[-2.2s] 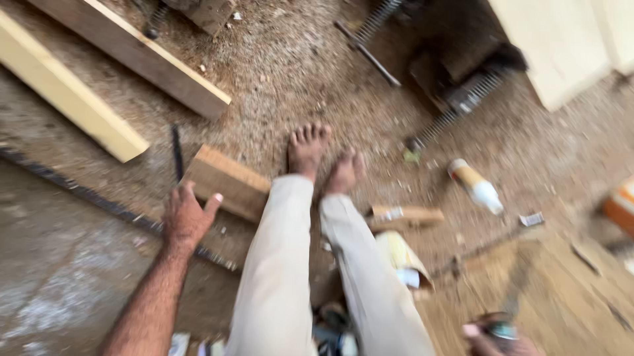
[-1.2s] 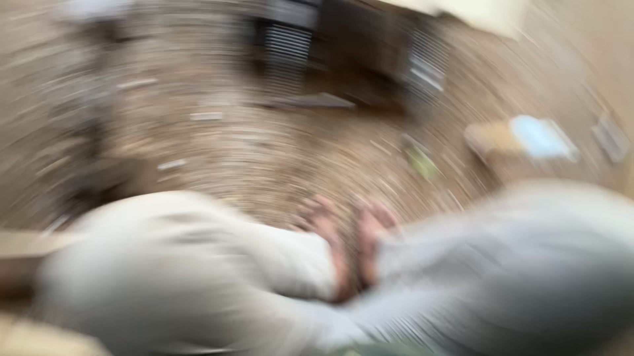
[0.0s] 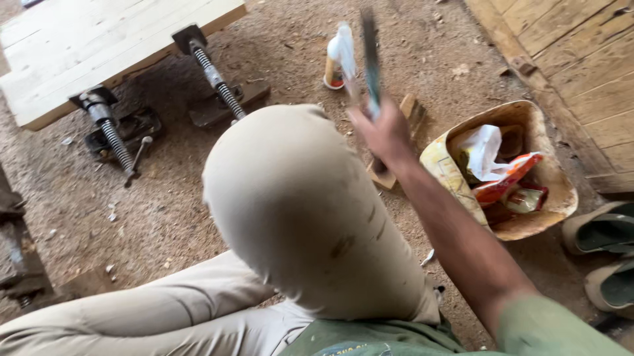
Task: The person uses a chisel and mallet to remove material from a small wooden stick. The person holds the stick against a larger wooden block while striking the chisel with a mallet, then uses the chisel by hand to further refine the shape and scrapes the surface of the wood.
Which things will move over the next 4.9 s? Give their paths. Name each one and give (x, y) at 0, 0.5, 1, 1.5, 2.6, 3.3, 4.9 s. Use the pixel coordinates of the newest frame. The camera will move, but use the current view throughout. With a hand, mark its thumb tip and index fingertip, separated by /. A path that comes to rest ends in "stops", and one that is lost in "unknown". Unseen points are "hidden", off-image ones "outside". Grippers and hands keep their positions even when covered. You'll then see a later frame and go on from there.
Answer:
chisel with teal blade and dark handle: (373, 84) (327, 19) (416, 31) (397, 52) (395, 80) stops
thin wooden stick with white glue tip: (351, 79) (159, 58) (112, 127) (126, 119) (161, 124) (124, 132) hidden
short notched wooden block: (401, 136) (401, 136) (401, 136) (401, 136) (401, 136) (365, 123) hidden
left hand: (283, 139)/(281, 127) (208, 108)/(217, 116) (156, 148)/(165, 154) (173, 130)/(181, 141) (184, 126)/(191, 131) (128, 135)/(140, 129) unknown
right hand: (355, 114)/(366, 111) (311, 38)/(312, 35) (407, 45)/(418, 33) (370, 72)/(379, 45) (404, 54)/(439, 54) (316, 126)/(340, 96) (406, 88)/(409, 80)

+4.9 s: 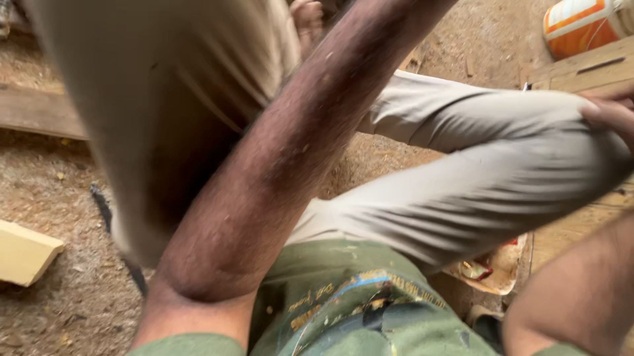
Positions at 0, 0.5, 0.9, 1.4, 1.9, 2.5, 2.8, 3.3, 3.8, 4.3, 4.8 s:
chisel with teal blade and dark handle: (500, 115) (500, 115) (500, 115) (500, 115) (500, 140) (554, 122) (489, 139) (419, 157) (429, 132) (423, 118) (433, 116)
thin wooden stick with white glue tip: hidden (451, 5) (428, 104) (418, 54) (436, 61) (430, 129) (418, 127) (402, 127) (401, 124) (398, 117) (402, 123)
right hand: (572, 110)/(568, 110) (406, 103)/(424, 88) (418, 107)/(424, 92) (422, 76)/(429, 80) (484, 155)/(507, 158) (537, 133)/(539, 132) (481, 169)/(480, 166) (423, 189)/(416, 182) (432, 165)/(432, 151) (424, 148)/(426, 134) (432, 147)/(433, 133)

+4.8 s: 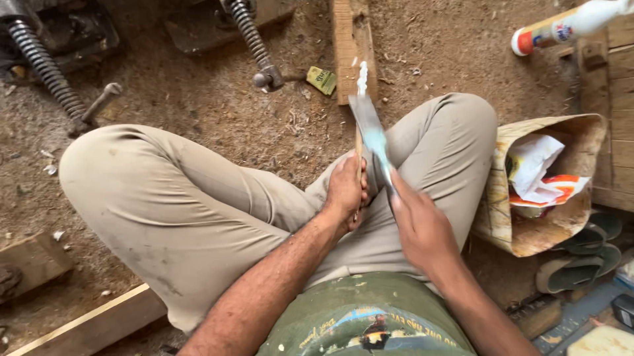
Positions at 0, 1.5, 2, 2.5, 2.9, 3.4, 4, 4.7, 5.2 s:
chisel with teal blade and dark handle: (382, 160) (378, 156) (386, 181) (374, 167) (375, 156) (372, 163) (372, 137) (373, 136) (378, 131)
thin wooden stick with white glue tip: (359, 142) (358, 154) (359, 162) (352, 161) (355, 157) (352, 160) (353, 153) (354, 149) (357, 147)
left hand: (349, 160)/(362, 174) (349, 172)/(365, 190) (353, 179)/(368, 194) (350, 179)/(364, 192) (349, 177)/(363, 190) (349, 170)/(365, 187) (347, 174)/(361, 190) (348, 168)/(362, 183) (351, 168)/(363, 182)
right hand: (396, 207)/(392, 177) (391, 195)/(388, 170) (403, 225)/(400, 197) (389, 204)/(387, 175) (390, 202)/(387, 175) (388, 205)/(386, 176) (384, 179)/(382, 154) (387, 181)/(385, 155) (386, 168)/(387, 143)

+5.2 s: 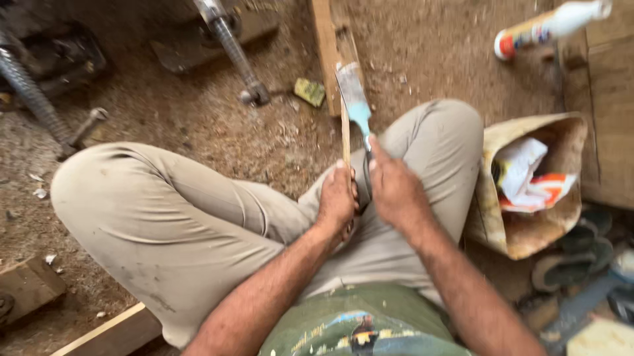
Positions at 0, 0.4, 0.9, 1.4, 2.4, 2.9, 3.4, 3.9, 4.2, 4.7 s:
chisel with teal blade and dark handle: (365, 129) (356, 118) (373, 180) (368, 170) (372, 188) (374, 181) (377, 188) (369, 222) (376, 247) (435, 200)
thin wooden stick with white glue tip: (346, 144) (342, 144) (342, 147) (341, 141) (343, 145) (343, 143) (340, 144) (329, 163) (328, 183) (356, 184)
left hand: (341, 166)/(354, 179) (335, 164)/(350, 179) (335, 162)/(350, 176) (334, 161)/(348, 178) (337, 157)/(354, 175) (340, 154)/(360, 170) (338, 156)/(353, 172) (328, 180)/(342, 190) (321, 200)/(342, 210) (359, 204)/(362, 208)
right hand: (375, 165)/(375, 139) (371, 158)/(369, 135) (387, 221)/(384, 189) (383, 215)/(380, 183) (392, 234)/(388, 203) (394, 227)/(389, 196) (391, 240)/(396, 199) (389, 281)/(394, 238) (397, 302)/(395, 262) (437, 253)/(445, 218)

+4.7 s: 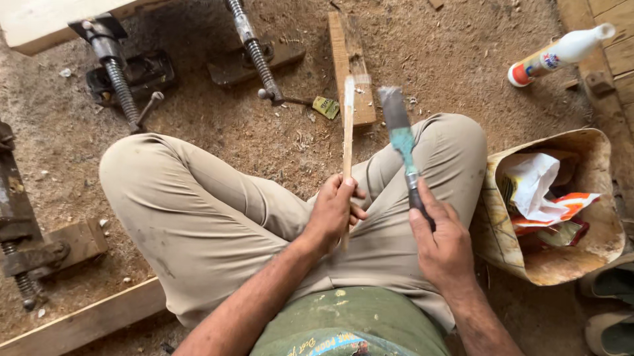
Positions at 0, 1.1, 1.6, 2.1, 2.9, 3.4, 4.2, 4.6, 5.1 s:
chisel with teal blade and dark handle: (408, 163) (357, 149) (354, 128) (352, 124) (362, 144) (355, 129) (350, 121) (357, 129) (356, 126)
thin wooden stick with white glue tip: (348, 160) (341, 138) (341, 134) (339, 121) (348, 139) (339, 129) (341, 134) (349, 138) (347, 132)
left hand: (349, 177)/(354, 184) (337, 147)/(342, 137) (338, 144)/(344, 134) (335, 135)/(341, 123) (348, 152)/(354, 142) (339, 144)/(345, 134) (340, 146)/(346, 136) (345, 149)/(349, 141) (345, 144)/(349, 134)
right hand: (411, 212)/(419, 181) (370, 182)/(371, 159) (366, 169)/(367, 150) (361, 152)/(361, 135) (373, 171)/(373, 151) (367, 169)/(366, 147) (361, 148)/(363, 129) (362, 154)/(363, 134) (368, 161)/(368, 141)

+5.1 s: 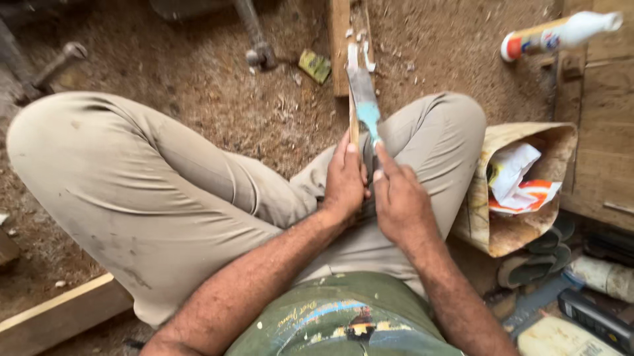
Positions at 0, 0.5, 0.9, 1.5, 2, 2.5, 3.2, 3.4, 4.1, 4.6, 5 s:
chisel with teal blade and dark handle: (372, 131) (377, 159) (376, 157) (374, 148) (374, 141) (389, 185) (388, 181) (394, 199) (394, 206) (379, 133) (378, 123)
thin wooden stick with white glue tip: (354, 127) (357, 148) (359, 150) (358, 142) (360, 145) (359, 143) (359, 144) (360, 140) stops
left hand: (352, 146)/(353, 126) (360, 168)/(370, 168) (362, 174)/(368, 173) (360, 169)/(371, 176) (360, 178)/(369, 181) (352, 162)/(369, 177) (353, 162)/(369, 177) (352, 161)/(369, 177) (354, 160)/(372, 176) (355, 165)/(370, 179) (355, 168)/(370, 181)
right hand: (383, 180)/(383, 151) (389, 205)/(390, 175) (384, 202)/(385, 171) (382, 201)/(384, 170) (385, 178)/(387, 151) (405, 234)/(404, 202) (402, 233)/(400, 201) (407, 248)/(404, 215) (406, 254)/(405, 220) (388, 180)/(389, 152) (385, 169)/(386, 144)

